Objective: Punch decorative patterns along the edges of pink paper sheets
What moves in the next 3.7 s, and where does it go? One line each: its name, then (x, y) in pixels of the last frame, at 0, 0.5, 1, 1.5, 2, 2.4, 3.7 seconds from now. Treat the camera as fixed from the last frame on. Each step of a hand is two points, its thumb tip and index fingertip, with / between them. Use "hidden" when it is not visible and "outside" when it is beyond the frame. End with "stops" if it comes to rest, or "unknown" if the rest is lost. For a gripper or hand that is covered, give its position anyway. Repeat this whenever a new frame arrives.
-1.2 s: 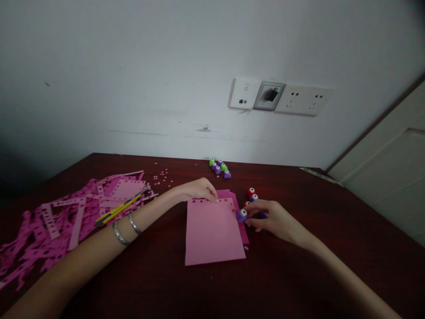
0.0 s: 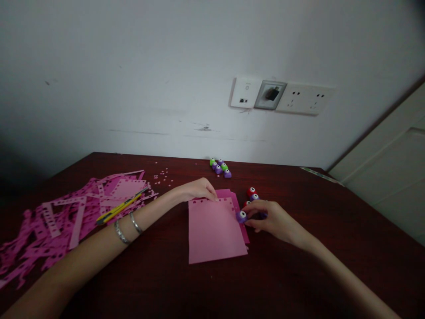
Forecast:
left hand: (217, 201)/(217, 201) (223, 202)/(222, 200) (224, 243)/(222, 207) (227, 238)/(223, 204) (230, 206)/(223, 218) (237, 206)/(227, 219) (245, 215)/(230, 223)
right hand: (246, 222)/(241, 215) (243, 221)/(237, 216) (241, 221)/(236, 217) (243, 217)/(241, 211) (237, 210)/(247, 227) (233, 213)/(246, 228) (232, 214)/(246, 230)

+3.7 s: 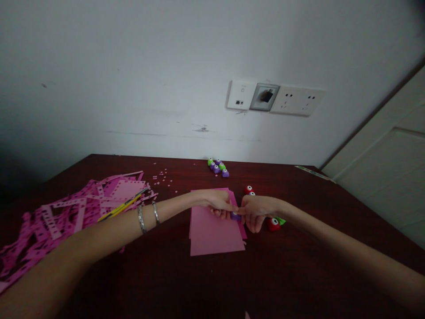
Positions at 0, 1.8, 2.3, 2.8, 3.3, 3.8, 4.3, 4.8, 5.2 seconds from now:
purple craft punch: (236, 215) (249, 218) stops
green craft punch: (211, 162) (211, 162) (211, 161) (213, 170) (218, 187) (231, 199) (234, 207) (238, 205) (241, 204)
left hand: (242, 212)/(228, 220) (211, 172)/(212, 163) (210, 166)/(210, 165) unknown
right hand: (230, 211)/(244, 226) (259, 210)/(252, 208) (258, 209)/(252, 210) (256, 206)/(251, 208) (247, 204)/(242, 211) (231, 205)/(231, 206) (232, 208)/(234, 214) (238, 209)/(238, 211) (242, 209)/(241, 211)

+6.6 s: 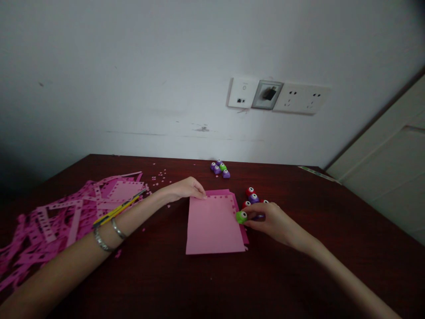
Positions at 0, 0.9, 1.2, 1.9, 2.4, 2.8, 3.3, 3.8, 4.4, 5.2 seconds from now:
green craft punch: (242, 217) (237, 222) (237, 222) (237, 223) (238, 224) (238, 225) (238, 225) (238, 225) (238, 225) (260, 229)
left hand: (207, 199)/(206, 199) (220, 239)/(218, 218) (220, 236)/(216, 220) (232, 210)/(223, 221) (240, 213)/(230, 227) (247, 219)/(230, 229) (248, 221)/(230, 231) (244, 220)/(228, 229) (230, 247)/(227, 203) (227, 249)/(226, 207)
right hand: (245, 222)/(239, 219) (240, 226)/(236, 222) (240, 227)/(235, 220) (233, 214)/(246, 233) (233, 218)/(247, 237) (237, 219)/(248, 238) (235, 222)/(244, 233) unknown

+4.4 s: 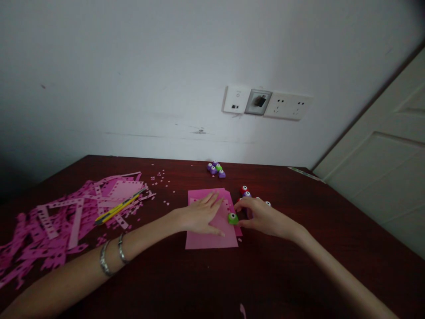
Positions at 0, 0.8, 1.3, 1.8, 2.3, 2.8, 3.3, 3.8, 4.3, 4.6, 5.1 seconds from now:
green craft punch: (233, 218) (252, 221) (254, 225) hidden hidden hidden (257, 223) stops
purple craft punch: (209, 167) (209, 167) (209, 167) (209, 167) (210, 165) (209, 157) (218, 195) (231, 214) (240, 221) stops
left hand: (226, 237)/(223, 200) (223, 240)/(222, 203) (224, 237)/(223, 203) (208, 170)/(208, 166) (210, 170)/(211, 170) (207, 161)/(206, 159) (213, 199)/(218, 194) (225, 222)/(229, 213) (209, 204)/(207, 200) (207, 209)/(205, 196) (206, 207)/(203, 203)
right hand: (238, 220)/(236, 214) (256, 225)/(253, 224) (260, 229)/(253, 221) (236, 227)/(232, 232) (234, 230)/(230, 234) (242, 214)/(237, 219) (249, 206)/(243, 209) (234, 222)/(228, 209) (241, 226)/(239, 223) stops

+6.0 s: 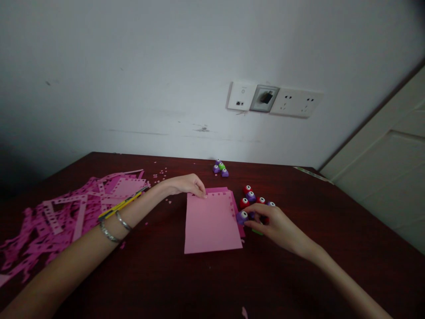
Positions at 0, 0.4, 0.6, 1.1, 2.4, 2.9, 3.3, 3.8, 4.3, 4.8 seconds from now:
purple craft punch: (242, 217) (243, 217) (243, 217) (242, 218) (241, 220) (237, 224) (238, 226) (238, 228) stops
left hand: (206, 199)/(206, 198) (205, 199)/(206, 198) (205, 199)/(206, 198) (206, 199)/(207, 198) (208, 200)/(208, 199) (213, 206)/(210, 200) (226, 250)/(225, 209) (226, 250)/(224, 209) (226, 207)/(222, 208) (239, 220)/(228, 232)
right hand: (246, 223)/(241, 217) (246, 222)/(241, 218) (246, 222)/(241, 218) (246, 223)/(241, 219) (245, 224)/(240, 220) (241, 228)/(235, 222) (243, 232)/(237, 225) (243, 232)/(236, 225) (241, 221)/(248, 232) (236, 226)/(251, 238)

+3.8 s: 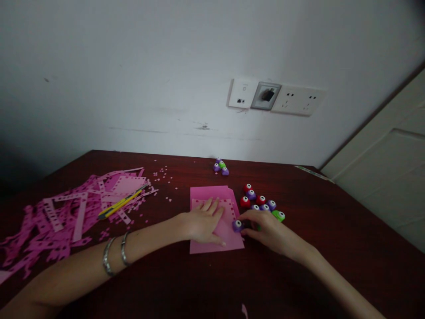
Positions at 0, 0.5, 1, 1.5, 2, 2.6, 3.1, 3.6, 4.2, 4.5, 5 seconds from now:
purple craft punch: (238, 226) (238, 227) (238, 228) (239, 229) (240, 228) (239, 228) (248, 228) (257, 227) (259, 230) stops
left hand: (226, 248)/(224, 207) (226, 205)/(222, 206) (239, 218)/(228, 230) (248, 227)/(230, 232) (246, 227)/(231, 232) (227, 245)/(227, 206) (223, 239)/(223, 204) (221, 230)/(222, 199) (216, 174)/(214, 168) (219, 170)/(214, 171) (219, 165)/(217, 164)
right hand: (243, 231)/(236, 223) (241, 219)/(248, 230) (236, 224)/(251, 237) (237, 228)/(248, 236) (241, 227)/(248, 235) (245, 232)/(238, 222) (251, 232)/(244, 225) (262, 229)/(254, 224) (251, 231)/(245, 233) (246, 237)/(244, 244) (250, 228)/(245, 234)

